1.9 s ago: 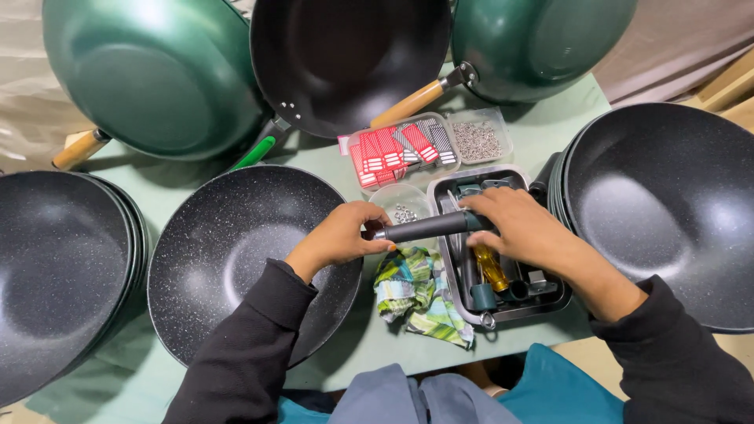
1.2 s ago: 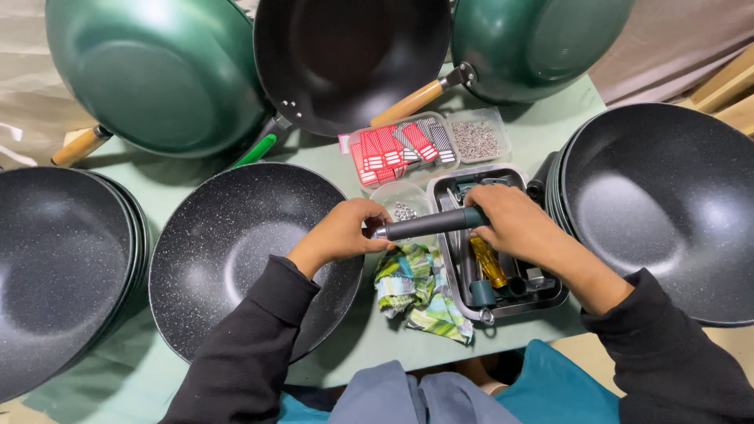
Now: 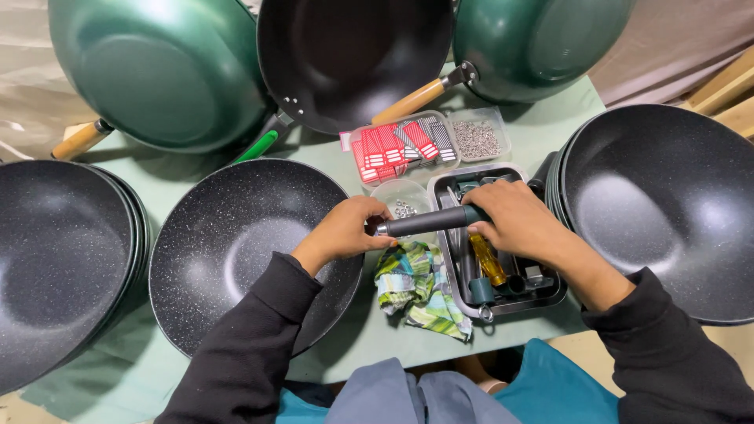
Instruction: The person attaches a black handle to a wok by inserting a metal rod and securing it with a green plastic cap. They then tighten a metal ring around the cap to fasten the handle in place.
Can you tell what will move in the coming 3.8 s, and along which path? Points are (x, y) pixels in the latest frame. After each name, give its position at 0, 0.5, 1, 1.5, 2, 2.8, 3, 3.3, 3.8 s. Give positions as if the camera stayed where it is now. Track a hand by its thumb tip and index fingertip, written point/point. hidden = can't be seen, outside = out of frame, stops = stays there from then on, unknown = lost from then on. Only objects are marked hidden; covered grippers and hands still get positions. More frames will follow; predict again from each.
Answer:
right hand: (467, 231)/(467, 204) (469, 230)/(467, 203) (470, 231)/(469, 205) (470, 219)/(467, 198) (470, 224)/(469, 203) (470, 228)/(469, 203) (472, 232)/(468, 197) (504, 209)/(501, 195) (502, 203)/(496, 205)

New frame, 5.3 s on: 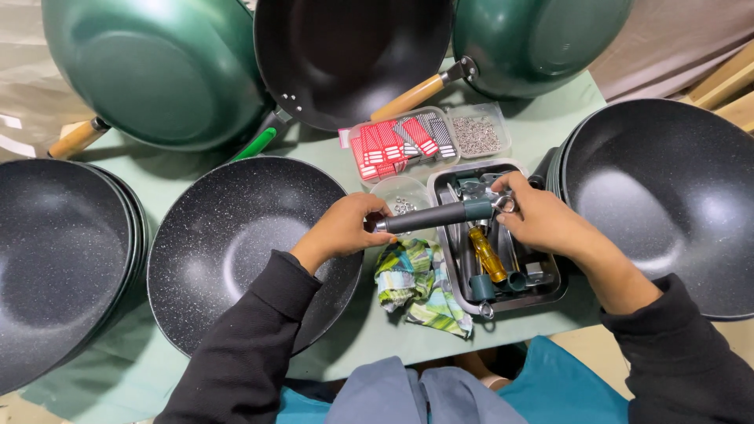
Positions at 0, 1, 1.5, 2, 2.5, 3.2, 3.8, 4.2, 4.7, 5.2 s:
right hand: (501, 220)/(498, 192) (499, 198)/(493, 211) (497, 220)/(494, 198) (503, 198)/(495, 192) (503, 213)/(495, 188) (501, 200)/(494, 196) (500, 202)/(491, 199) (494, 187)/(492, 210) (501, 192)/(492, 192) (499, 193)/(490, 195)

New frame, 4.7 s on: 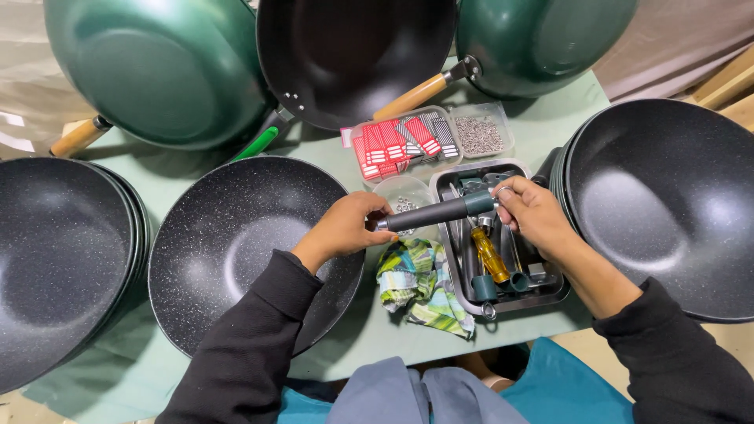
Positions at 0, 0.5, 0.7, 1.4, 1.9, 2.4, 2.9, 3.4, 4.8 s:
right hand: (503, 191)/(493, 191) (501, 193)/(492, 194) (502, 190)/(491, 191) (501, 197)/(492, 202) (503, 210)/(490, 191) (501, 198)/(491, 197) (503, 209)/(495, 181) (505, 197)/(493, 207) (506, 186)/(494, 185)

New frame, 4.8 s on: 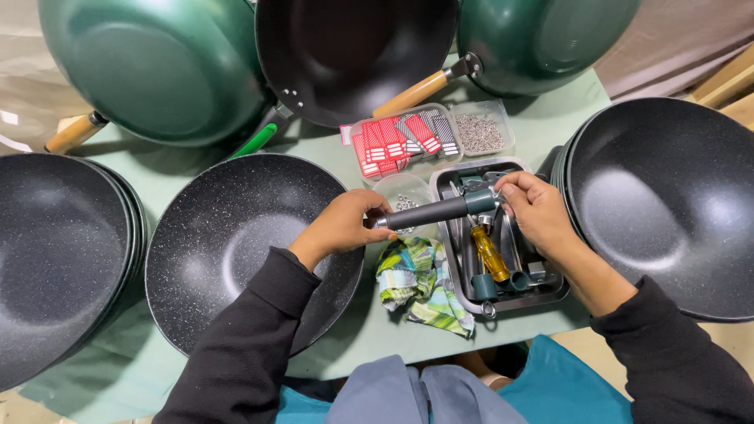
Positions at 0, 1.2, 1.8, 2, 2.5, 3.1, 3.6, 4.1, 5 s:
right hand: (506, 184)/(495, 183) (504, 186)/(493, 184) (506, 205)/(490, 194) (501, 200)/(489, 207) (489, 216)/(490, 184) (485, 202)/(484, 182) (497, 193)/(494, 189) (506, 202)/(495, 186) (497, 193)/(497, 185)

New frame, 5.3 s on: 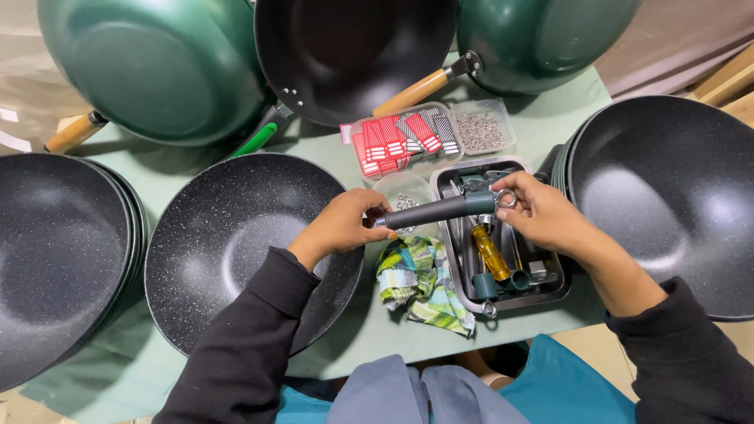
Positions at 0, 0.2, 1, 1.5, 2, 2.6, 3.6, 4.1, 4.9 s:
right hand: (500, 214)/(495, 190) (504, 197)/(491, 188) (498, 215)/(498, 189) (496, 190)/(493, 186) (503, 204)/(493, 194) (499, 213)/(500, 182) (501, 216)/(496, 188) (494, 196)/(493, 216) (501, 205)/(495, 195)

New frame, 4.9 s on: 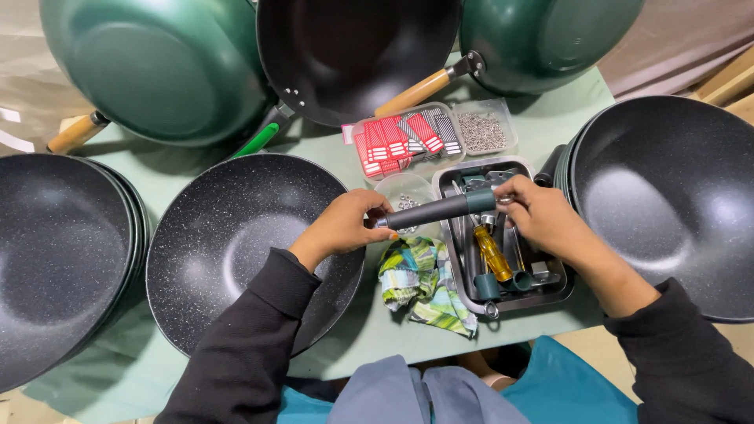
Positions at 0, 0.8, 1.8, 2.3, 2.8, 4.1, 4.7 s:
right hand: (503, 205)/(497, 195) (502, 211)/(495, 188) (503, 207)/(496, 189) (498, 197)/(495, 181) (499, 197)/(493, 207) (499, 189)/(494, 197) (504, 203)/(493, 203)

